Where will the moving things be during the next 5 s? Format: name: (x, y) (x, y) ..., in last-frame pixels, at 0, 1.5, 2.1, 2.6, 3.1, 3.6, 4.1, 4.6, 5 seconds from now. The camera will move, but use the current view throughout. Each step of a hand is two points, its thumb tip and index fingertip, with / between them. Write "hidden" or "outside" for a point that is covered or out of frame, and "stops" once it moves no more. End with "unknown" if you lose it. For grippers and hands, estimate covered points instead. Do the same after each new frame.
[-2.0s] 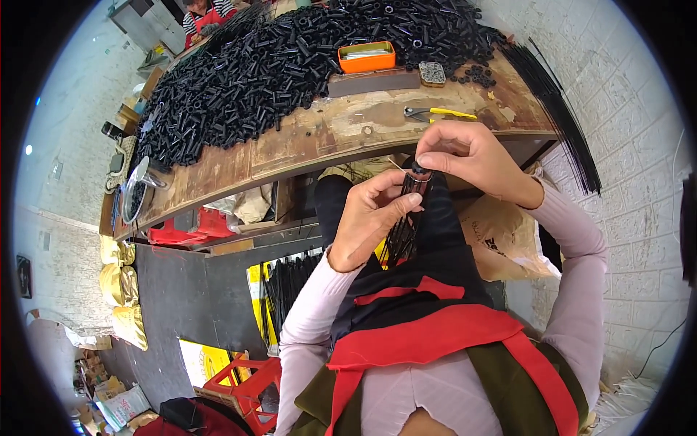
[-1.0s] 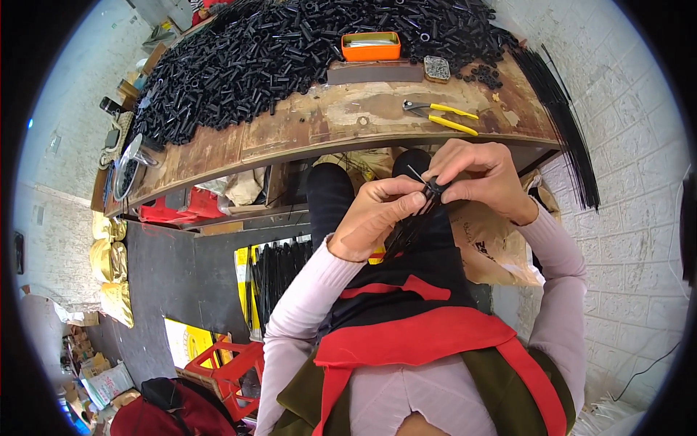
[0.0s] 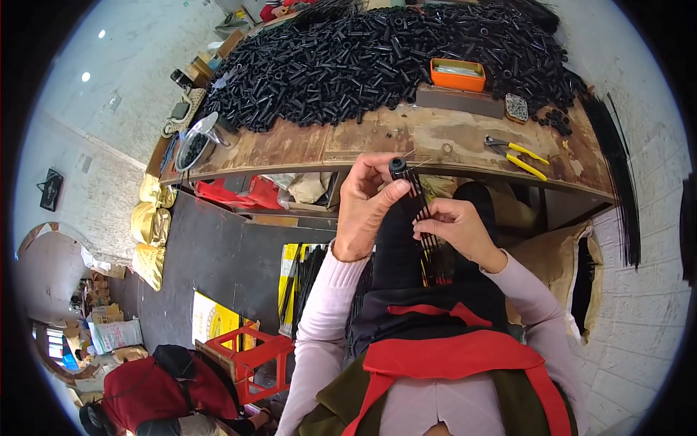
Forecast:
black umbrella rib assembly with plastic hub: (416, 205) (416, 184) (425, 208) (417, 223) (426, 234) (443, 262) (450, 243) (432, 237) (435, 235)
yellow-handled cutting pliers: (512, 153) (507, 149) (493, 222) (471, 222) (468, 231) (474, 276) (482, 267) (479, 245) (482, 259)
left hand: (409, 186)/(396, 158) (421, 185)/(430, 169) (424, 214)/(436, 223) (442, 230)/(436, 192) (450, 243)/(454, 213) (459, 277)/(471, 252) (464, 256)/(474, 235) (452, 254)/(462, 228) (449, 247)/(461, 225)
right hand: (419, 226)/(417, 225) (514, 163)/(520, 146) (491, 237)/(476, 212) (482, 227)/(463, 196) (487, 228)/(467, 202) (490, 313)/(486, 282) (499, 293)/(485, 265) (490, 275)/(488, 245) (492, 290)/(482, 270)

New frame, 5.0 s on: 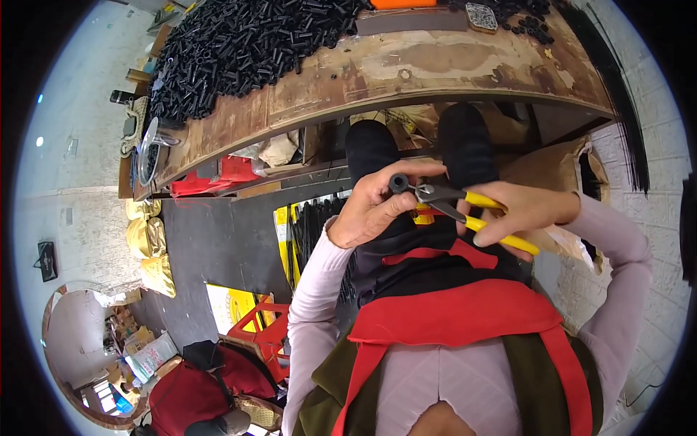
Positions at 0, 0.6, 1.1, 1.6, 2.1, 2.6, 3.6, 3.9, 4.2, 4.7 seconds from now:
black umbrella rib assembly with plastic hub: (400, 184) (399, 172) (401, 176) (391, 162) (412, 110) (404, 141) (434, 161) (436, 159) (431, 158) (411, 156)
yellow-handled cutting pliers: (463, 207) (466, 172) (459, 185) (454, 163) (471, 21) (502, 8) (511, 156) (520, 162) (514, 166) (458, 108)
left hand: (417, 199)/(432, 164) (421, 185)/(426, 148) (423, 185)/(425, 172) (406, 158)/(414, 142) (419, 106)/(433, 104) (399, 137)/(420, 126) (421, 153)/(455, 140) (428, 153)/(458, 137) (429, 157)/(452, 135) (404, 145)/(432, 119)
right hand: (484, 236)/(470, 212) (489, 181)/(481, 158) (466, 199)/(459, 182) (465, 165)/(471, 153) (486, 28)/(485, 22) (483, 6)/(484, 11) (458, 172)/(464, 159) (465, 170)/(467, 160) (456, 168)/(464, 157) (451, 147)/(456, 136)

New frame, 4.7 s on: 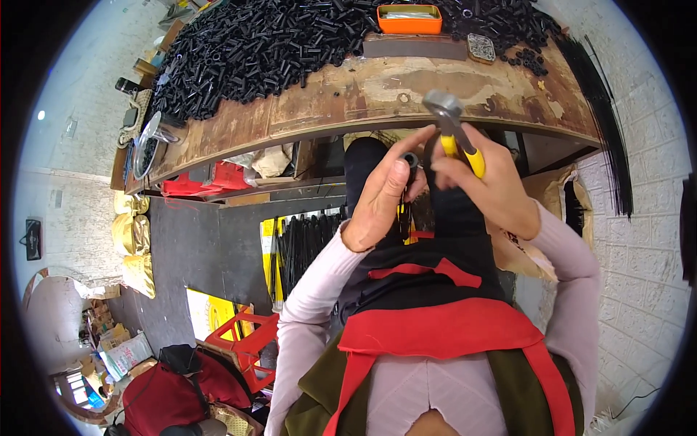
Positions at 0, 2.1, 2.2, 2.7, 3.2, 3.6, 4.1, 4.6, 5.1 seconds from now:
black umbrella rib assembly with plastic hub: (408, 174) (225, 256) hidden hidden hidden hidden hidden hidden hidden
yellow-handled cutting pliers: (455, 133) (472, 92) (467, 89) (469, 98) stops
bunch of thin black umbrella ribs: hidden hidden hidden hidden hidden (599, 110) (609, 84) outside (341, 42)
left hand: (404, 162)/(429, 141) (163, 176)/(191, 177) (238, 185)/(258, 198) (335, 242)/(337, 240) (364, 179)/(371, 172) (461, 220)/(475, 214) (445, 229)/(456, 222) (441, 189)/(457, 183) (366, 110)/(382, 118)
right hand: (446, 169)/(450, 159) (478, 99)/(474, 80) (476, 98)/(472, 78) (504, 140)/(501, 130) (588, 110)/(592, 104) (585, 107)/(586, 109) (604, 81)/(605, 78) unknown

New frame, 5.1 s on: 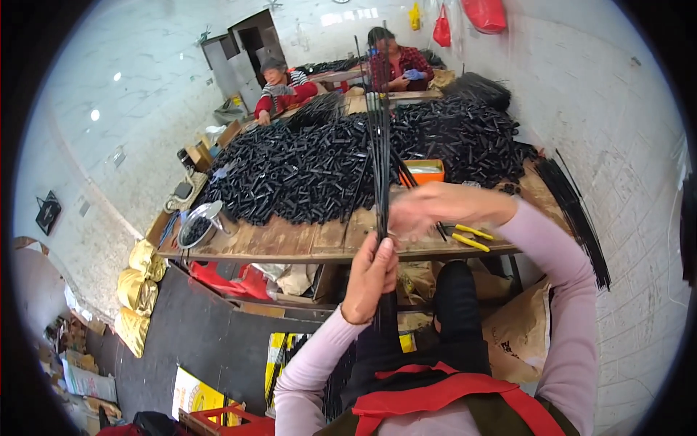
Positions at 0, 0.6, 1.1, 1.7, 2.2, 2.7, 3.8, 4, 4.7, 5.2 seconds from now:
bunch of thin black umbrella ribs: (382, 196) (415, 235) (424, 231) (412, 241) (416, 225) (415, 230) (408, 232) (414, 230) (418, 212) (414, 212)
left hand: (393, 240)/(401, 246) (413, 243)/(439, 246) (431, 249)/(445, 245) (421, 245)/(433, 240) (421, 236)/(433, 226) (412, 224)/(431, 226) (389, 182)/(401, 186) (397, 229)/(399, 218) (424, 228)/(427, 211) (425, 235)/(432, 209)
right hand: (406, 194)/(391, 209) (407, 139)/(390, 155) (417, 203)/(437, 207) (543, 71)/(533, 80) (418, 150)/(407, 150) (415, 173)/(395, 171) (408, 257)/(401, 253) (410, 253)/(405, 248) (434, 198)/(431, 197) (428, 169)/(427, 171)

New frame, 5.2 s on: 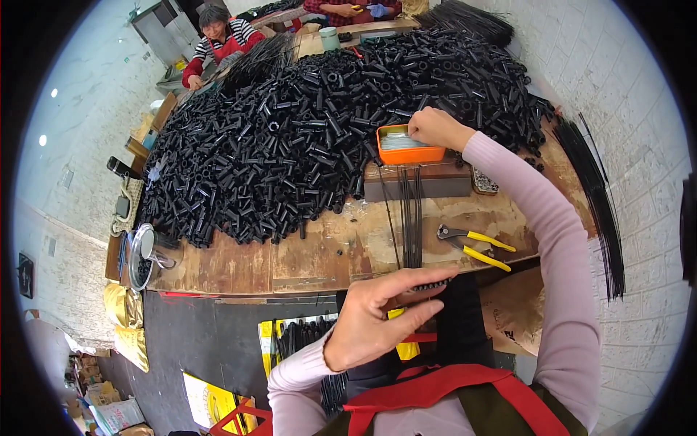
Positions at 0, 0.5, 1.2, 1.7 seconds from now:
bunch of thin black umbrella ribs: (414, 267) (412, 278) (411, 285) (413, 290)
thin silver wire: hidden (401, 214) (421, 253) hidden
left hand: (432, 309)/(444, 264) (421, 273)/(424, 247) (411, 260)/(417, 240) (418, 275)/(425, 243)
right hand: (415, 133)/(414, 136) (463, 226)/(437, 211) (479, 260)/(441, 249) (475, 272)/(452, 265)

